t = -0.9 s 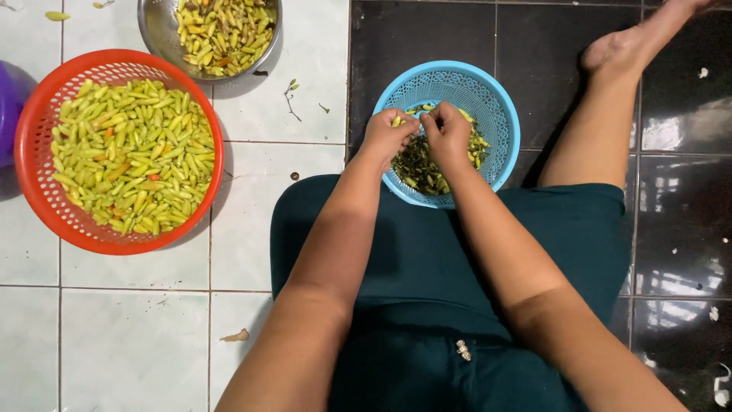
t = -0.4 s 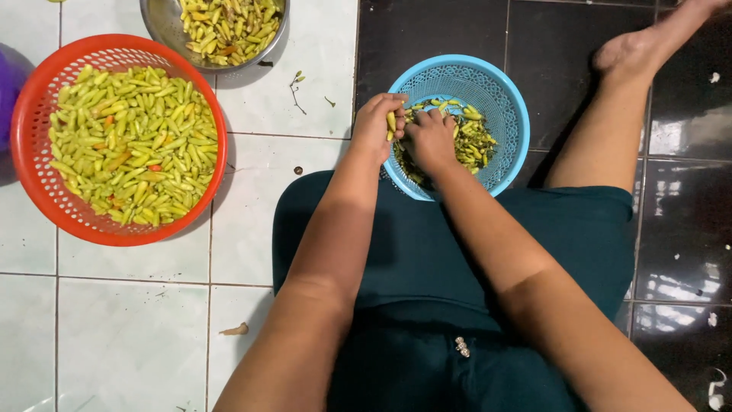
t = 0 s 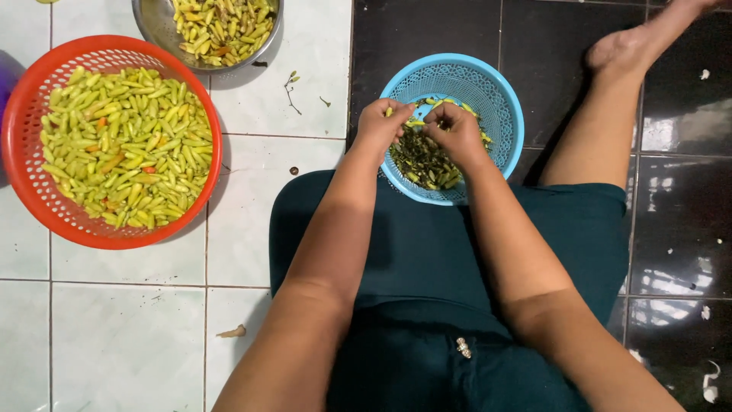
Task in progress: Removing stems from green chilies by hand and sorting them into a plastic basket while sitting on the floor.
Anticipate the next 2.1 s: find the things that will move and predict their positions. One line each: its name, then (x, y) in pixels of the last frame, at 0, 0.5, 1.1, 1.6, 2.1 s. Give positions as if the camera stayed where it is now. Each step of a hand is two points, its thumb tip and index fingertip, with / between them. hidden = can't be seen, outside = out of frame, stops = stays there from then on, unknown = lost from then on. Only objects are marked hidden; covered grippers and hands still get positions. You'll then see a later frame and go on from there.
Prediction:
small handful of green chilies: (390, 113) (397, 117) (384, 108) (393, 124) (409, 138)
left hand: (409, 107)/(407, 114) (420, 117)/(418, 119) (402, 103)/(405, 101) (401, 94)/(401, 94) (428, 119)/(428, 118)
right hand: (425, 128)/(426, 121) (430, 119)/(432, 121) (425, 114)/(433, 116) (419, 117)/(421, 111) (439, 117)/(443, 112)

